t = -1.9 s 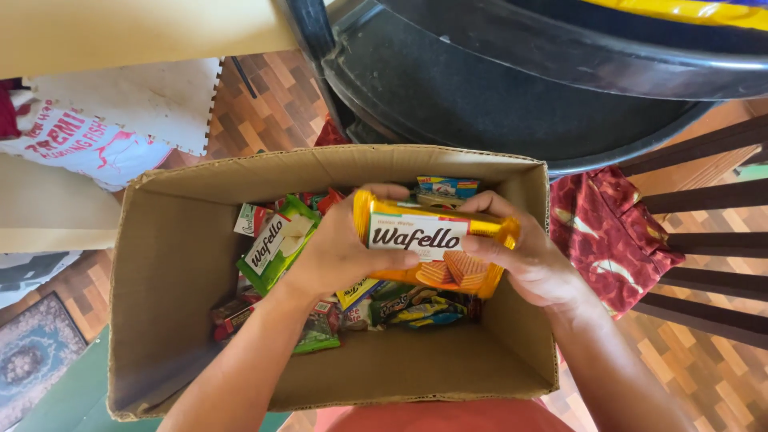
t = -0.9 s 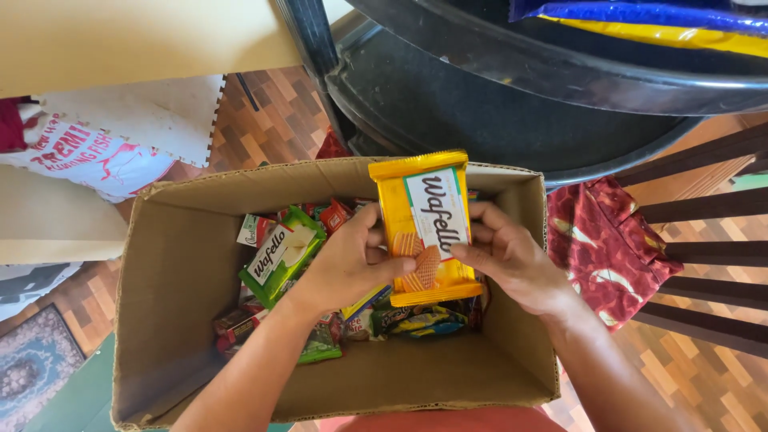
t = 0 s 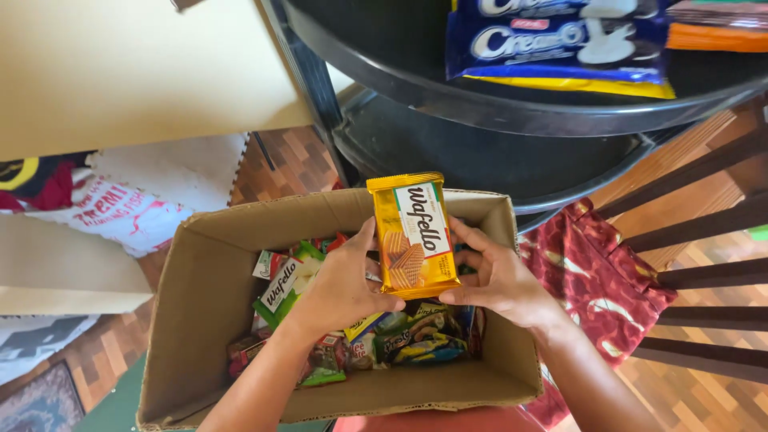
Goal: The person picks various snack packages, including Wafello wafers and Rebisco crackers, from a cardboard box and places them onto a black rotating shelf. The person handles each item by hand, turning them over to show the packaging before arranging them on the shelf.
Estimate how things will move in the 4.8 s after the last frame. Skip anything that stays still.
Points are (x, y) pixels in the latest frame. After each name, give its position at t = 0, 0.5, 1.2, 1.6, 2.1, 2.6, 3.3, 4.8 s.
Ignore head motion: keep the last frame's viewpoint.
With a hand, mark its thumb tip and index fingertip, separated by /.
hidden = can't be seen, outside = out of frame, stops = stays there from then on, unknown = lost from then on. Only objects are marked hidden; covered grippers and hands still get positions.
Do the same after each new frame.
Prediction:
yellow Wafello wafer pack: (413, 235) (525, 259) outside outside outside outside outside outside
left hand: (400, 306)/(389, 215) (477, 336)/(472, 216) (636, 205)/(650, 89) (658, 127)/(687, 58) (658, 100)/(688, 68) (672, 167)/(699, 91) (685, 165)/(691, 74) (738, 160)/(717, 58)
right hand: (445, 299)/(446, 220) (521, 318)/(540, 227) (728, 221)/outside (751, 142)/(767, 83) (732, 101)/outside (730, 81)/outside (725, 62)/(764, 41) outside

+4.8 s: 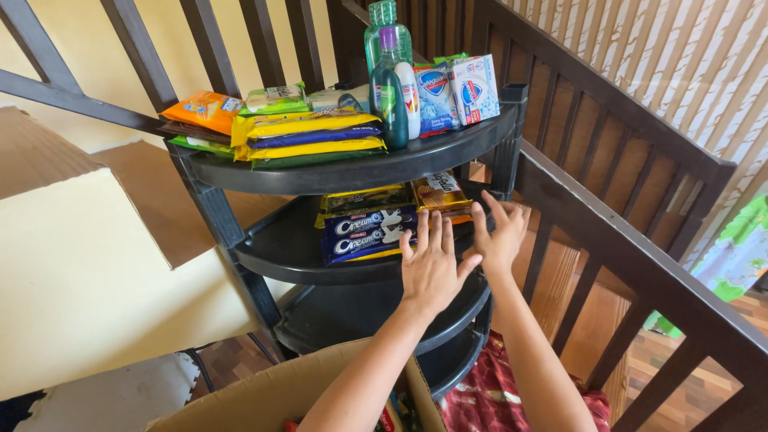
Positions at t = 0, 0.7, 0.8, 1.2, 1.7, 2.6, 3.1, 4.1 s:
brown chocolate Wafello wafer pack: outside outside outside outside outside (341, 407) (336, 404) (343, 419)
left hand: (478, 253)/(444, 218) (356, 385)/(354, 366) (332, 419)/(332, 402) outside outside (319, 404)/(319, 381) (309, 412)/(315, 408) outside/(319, 398)
right hand: (475, 206)/(485, 193) (390, 356)/(380, 333) (381, 403)/(361, 371) outside/(354, 410) outside/(346, 430) (348, 416)/(336, 389) (363, 358)/(355, 361) (358, 389)/(356, 375)

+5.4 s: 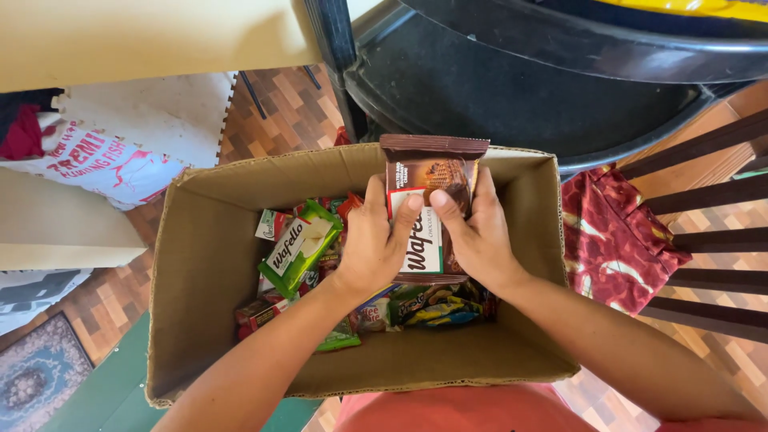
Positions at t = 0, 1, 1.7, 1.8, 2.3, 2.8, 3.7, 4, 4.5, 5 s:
brown chocolate Wafello wafer pack: (430, 210) (433, 214) (436, 212) (441, 208) (410, 156) (393, 85) outside outside outside outside
left hand: (414, 195)/(399, 186) (422, 200)/(406, 186) (425, 226)/(368, 127) (417, 271)/(361, 129) (372, 245)/(360, 134) (363, 200)/(330, 60) (396, 10)/outside (422, 117)/(410, 45) (425, 76)/outside (427, 61)/outside
right hand: (438, 192)/(443, 167) (459, 177)/(448, 159) (475, 167)/(466, 158) (479, 165)/(471, 158) (440, 228)/(461, 133) (450, 188)/(457, 108) (470, 84)/(486, 14) (457, 116)/(477, 41) (435, 80)/outside (436, 68)/outside

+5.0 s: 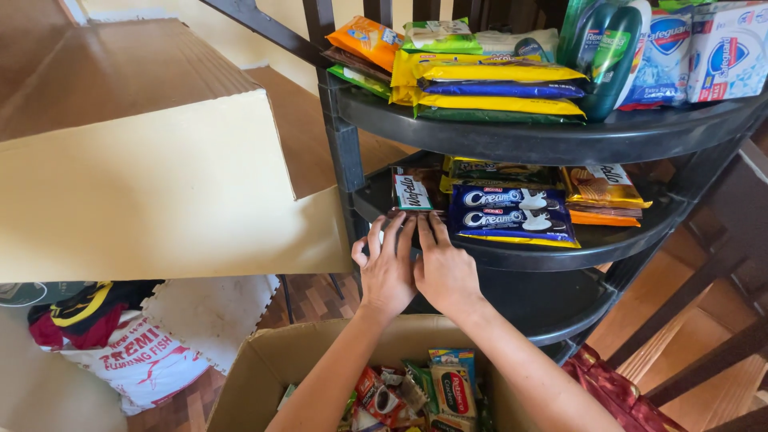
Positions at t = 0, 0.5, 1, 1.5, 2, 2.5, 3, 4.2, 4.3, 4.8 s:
green coconut Wafello wafer pack: (332, 392) (332, 392) (332, 392) (332, 392) (332, 392) (332, 392) (322, 392) (351, 350) (359, 351) (319, 344)
left hand: (416, 258)/(410, 217) (410, 252)/(409, 206) (410, 242)/(412, 201) (411, 243)/(411, 201) (414, 247)/(409, 198) (362, 366)/(357, 350) (318, 399)/(315, 395) (372, 399)/(351, 346) (358, 368)/(337, 347) (331, 344)/(345, 355)
right hand: (421, 261)/(424, 216) (421, 252)/(425, 209) (424, 249)/(426, 206) (422, 248)/(425, 205) (423, 252)/(422, 201) (402, 372)/(399, 347) (397, 389)/(395, 382) (399, 369)/(397, 375) (413, 371)/(409, 372) (416, 347)/(407, 347)

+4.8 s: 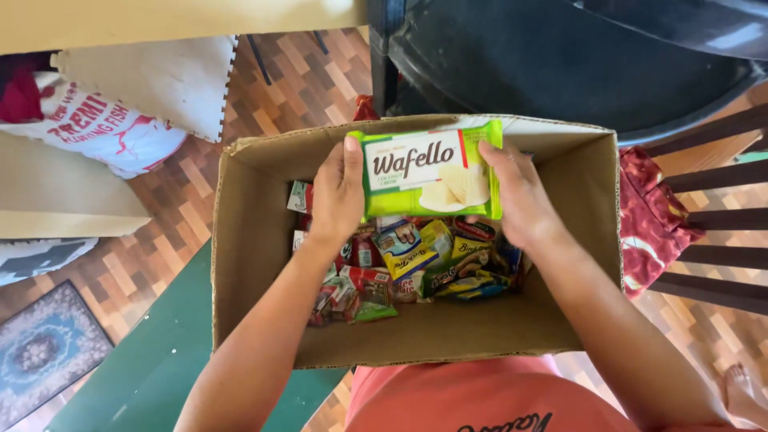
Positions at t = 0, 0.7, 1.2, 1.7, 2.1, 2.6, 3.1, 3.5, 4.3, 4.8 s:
green coconut Wafello wafer pack: (425, 169) (427, 176) (415, 188) (409, 188) (409, 191) (414, 185) (415, 184) (398, 188) (403, 162) (413, 144)
left hand: (355, 141)/(370, 153) (347, 143)/(383, 161) (385, 161)/(398, 155) (383, 207)/(385, 168) (389, 196)/(390, 168) (384, 233)/(395, 173) (381, 212)/(385, 171) (359, 162)/(356, 141) (387, 234)/(387, 190) (394, 221)/(381, 157)
right hand: (483, 148)/(459, 145) (493, 138)/(465, 137) (482, 146)/(448, 144) (440, 180)/(439, 142) (435, 190)/(432, 159) (436, 195)/(444, 140) (450, 177)/(446, 158) (424, 223)/(419, 159) (429, 231)/(429, 144) (441, 210)/(446, 140)

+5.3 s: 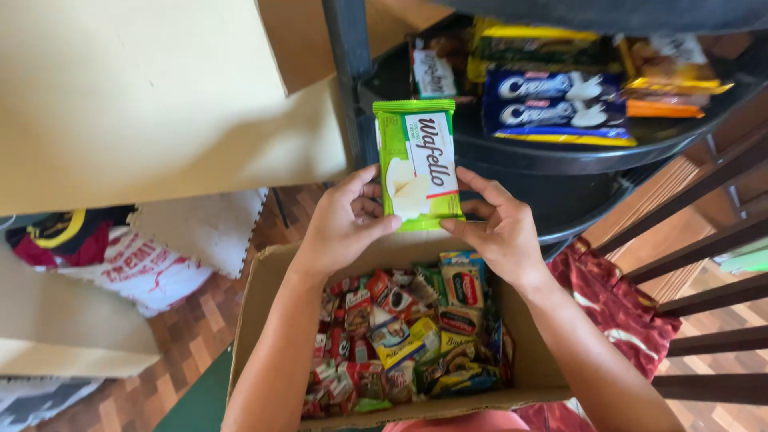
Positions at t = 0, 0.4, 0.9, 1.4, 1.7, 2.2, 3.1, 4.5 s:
green coconut Wafello wafer pack: (418, 164) (445, 121) (451, 90) (453, 75) (450, 70) (450, 62) (451, 65) hidden
left hand: (400, 225)/(381, 165) (416, 158)/(400, 126) (426, 136)/(417, 107) (420, 174)/(428, 126) (423, 165)/(428, 113) (425, 154)/(430, 102) (400, 190)/(396, 140) (397, 305)/(405, 295)
right hand: (445, 229)/(456, 170) (468, 167)/(472, 141) (468, 149)/(467, 133) (446, 166)/(459, 126) (438, 160)/(457, 118) (447, 147)/(460, 106) (448, 182)/(445, 161) (462, 263)/(468, 259)

